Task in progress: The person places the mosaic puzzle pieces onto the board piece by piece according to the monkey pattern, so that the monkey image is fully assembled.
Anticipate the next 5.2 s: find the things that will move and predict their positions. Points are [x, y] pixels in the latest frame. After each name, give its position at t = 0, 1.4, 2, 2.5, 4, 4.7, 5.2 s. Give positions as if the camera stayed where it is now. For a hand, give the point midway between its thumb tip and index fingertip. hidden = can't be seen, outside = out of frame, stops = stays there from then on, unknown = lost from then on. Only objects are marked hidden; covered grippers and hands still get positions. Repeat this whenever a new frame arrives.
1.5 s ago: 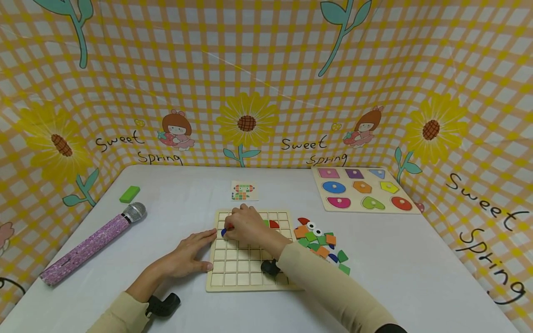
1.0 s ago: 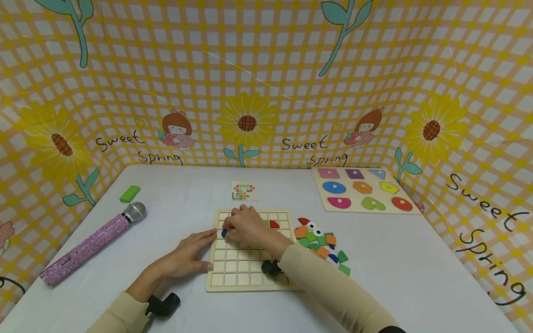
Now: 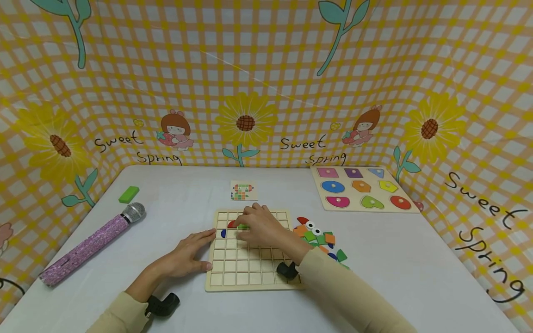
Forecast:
orange square piece: [330, 239] [330, 239] [330, 238] [326, 237] [232, 232] stops
right hand: [251, 231] [339, 236] [345, 238] [340, 237] [250, 230] [248, 232] [252, 230]

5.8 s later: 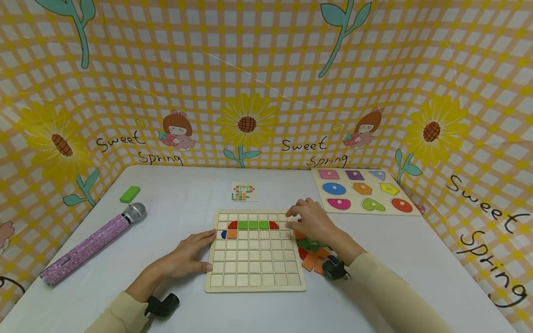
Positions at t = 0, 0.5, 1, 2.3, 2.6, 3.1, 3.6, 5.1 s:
white round eye piece: [311, 227] [311, 227] [311, 227] [300, 228] [281, 230] [249, 231] [242, 232] [243, 234]
right hand: [300, 221] [326, 220] [327, 223] [313, 228] [294, 231] [264, 231] [258, 232] [294, 224]

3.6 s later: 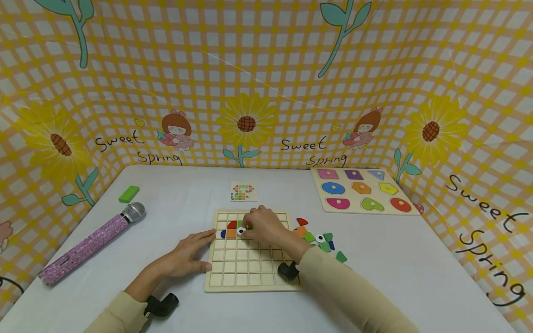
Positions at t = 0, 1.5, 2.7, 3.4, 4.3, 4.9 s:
right hand: [257, 231] [293, 224] [334, 236] stops

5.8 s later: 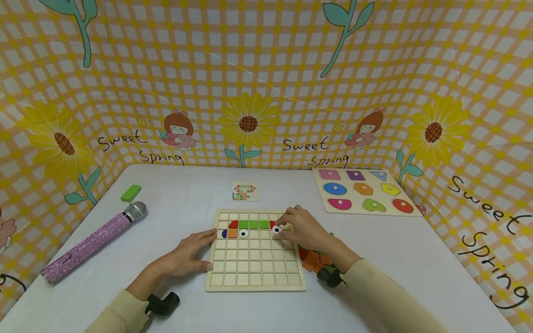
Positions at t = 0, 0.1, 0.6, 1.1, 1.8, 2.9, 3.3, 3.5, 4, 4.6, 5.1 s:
white round eye piece: [277, 229] [273, 228] [265, 232] stops
orange square piece: [301, 233] [301, 233] [301, 233] [301, 233] [301, 233] [301, 233] [300, 235] [299, 234] [295, 232] [278, 233] [276, 234]
right hand: [290, 231] [286, 230] [279, 231] [278, 232] [296, 229] [322, 238] [316, 235] [315, 235] [311, 234] [296, 231] [293, 232]

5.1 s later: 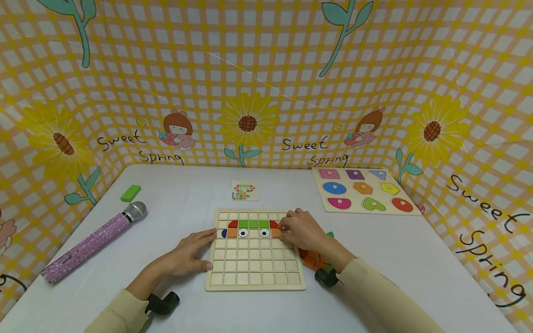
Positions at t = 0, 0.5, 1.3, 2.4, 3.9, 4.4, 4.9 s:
right hand: [293, 232] [292, 232] [312, 223] [347, 243] [345, 241] [354, 234] [346, 244]

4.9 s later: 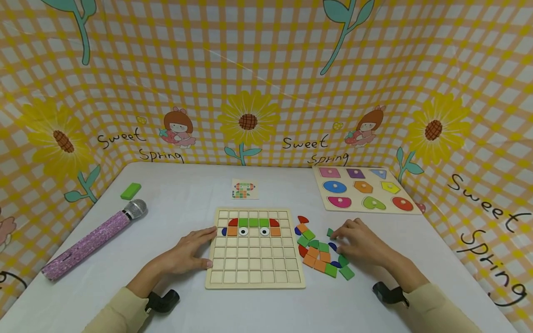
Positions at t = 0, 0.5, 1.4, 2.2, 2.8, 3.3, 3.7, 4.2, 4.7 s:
blue semicircle piece: [333, 246] [333, 245] [296, 232] [284, 230] stops
right hand: [346, 243] [345, 245] [308, 234] [297, 231] [299, 233] [312, 227] [320, 240] [316, 247] [318, 251]

